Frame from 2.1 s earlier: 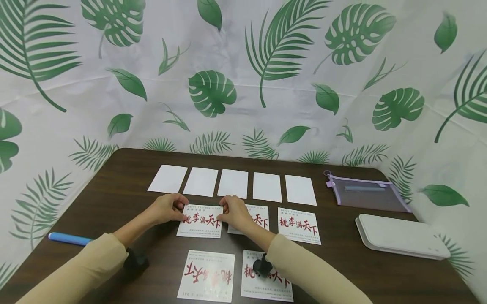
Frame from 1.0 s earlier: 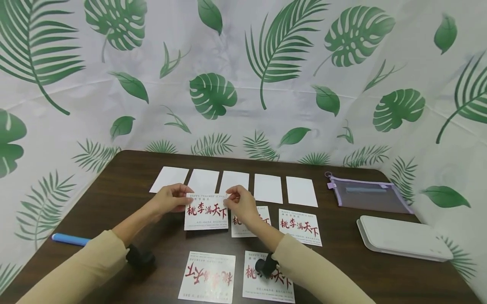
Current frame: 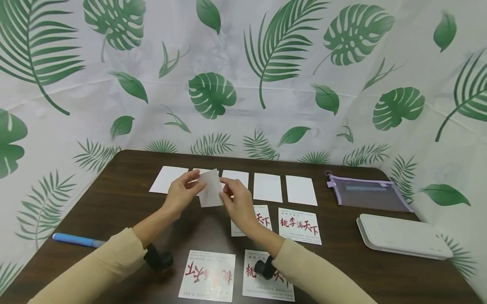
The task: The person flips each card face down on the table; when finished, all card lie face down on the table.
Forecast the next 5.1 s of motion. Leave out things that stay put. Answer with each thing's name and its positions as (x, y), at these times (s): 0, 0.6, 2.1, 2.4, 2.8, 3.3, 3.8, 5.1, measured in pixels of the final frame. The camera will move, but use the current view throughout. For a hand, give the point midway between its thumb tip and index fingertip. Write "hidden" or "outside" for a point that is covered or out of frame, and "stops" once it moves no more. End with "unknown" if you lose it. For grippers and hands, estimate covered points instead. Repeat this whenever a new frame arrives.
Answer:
white card with red calligraphy: (211, 188) (201, 208) (192, 219) stops
white card with red calligraphy: (253, 220) (253, 220) (253, 220) (253, 220) (251, 221) (252, 220) (252, 219) (243, 193)
left hand: (205, 178) (188, 203) (201, 205) (226, 209) (236, 213) (237, 213) (239, 210) (240, 184)
right hand: (222, 186) (221, 205) (244, 201) (263, 207) (267, 211) (268, 211) (270, 207) (256, 193)

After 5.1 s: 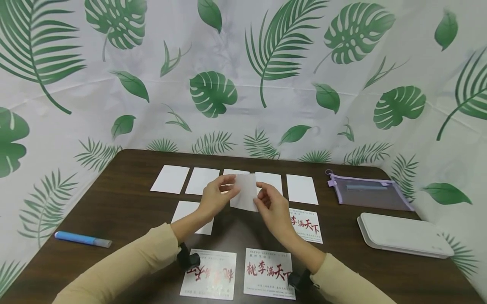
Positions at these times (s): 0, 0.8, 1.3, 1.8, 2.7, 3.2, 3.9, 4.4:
white card with red calligraphy: (243, 192) (246, 217) (246, 221) stops
white card with red calligraphy: (302, 225) (302, 225) (302, 225) (302, 225) (301, 224) (302, 224) (302, 224) (296, 212)
left hand: (241, 183) (232, 213) (230, 218) (231, 219) (286, 212) (286, 214) (287, 213) (282, 194)
right hand: (257, 192) (266, 214) (266, 219) (268, 216) (317, 215) (318, 218) (320, 214) (312, 202)

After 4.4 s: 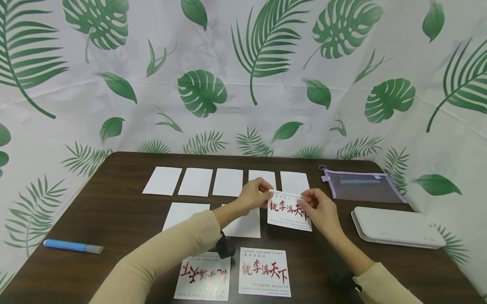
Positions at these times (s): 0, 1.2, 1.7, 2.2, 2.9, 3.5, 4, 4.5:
white card with red calligraphy: (289, 209) (284, 191) (288, 214) (291, 220) stops
left hand: (274, 193) (269, 188) (272, 209) (273, 222) (267, 212) (201, 248) (194, 258) (195, 255)
right hand: (305, 199) (303, 191) (307, 210) (310, 219) (292, 211) (230, 246) (225, 257) (226, 254)

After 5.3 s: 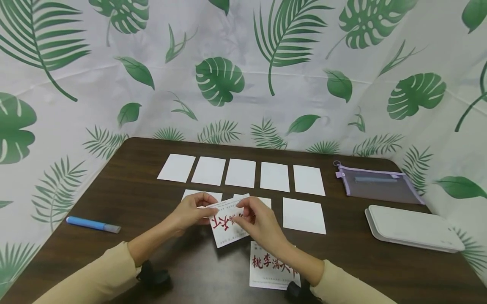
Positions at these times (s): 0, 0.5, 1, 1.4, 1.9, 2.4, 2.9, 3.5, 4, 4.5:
white card with red calligraphy: (230, 220) (242, 200) (234, 203) (229, 210) (217, 236) (211, 250) stops
left hand: (220, 208) (232, 196) (225, 194) (214, 203) (203, 224) (197, 238) (195, 241) (242, 240) (262, 248) (263, 246)
right hand: (240, 212) (236, 212) (248, 201) (251, 208) (241, 235) (237, 247) (237, 250) (288, 239) (295, 245) (297, 246)

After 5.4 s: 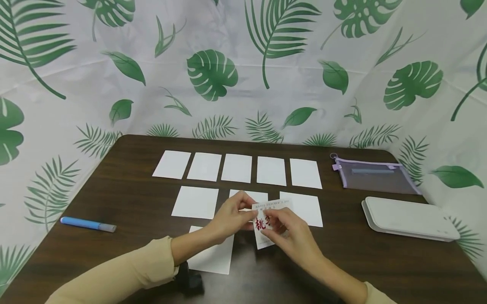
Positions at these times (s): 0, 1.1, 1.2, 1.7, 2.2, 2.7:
white card with red calligraphy: (272, 222) (264, 207) (265, 208) (270, 221) (271, 242) (273, 251)
left hand: (258, 209) (252, 199) (249, 199) (251, 213) (252, 234) (253, 244)
right hand: (267, 223) (282, 206) (285, 206) (294, 215) (292, 233) (293, 241)

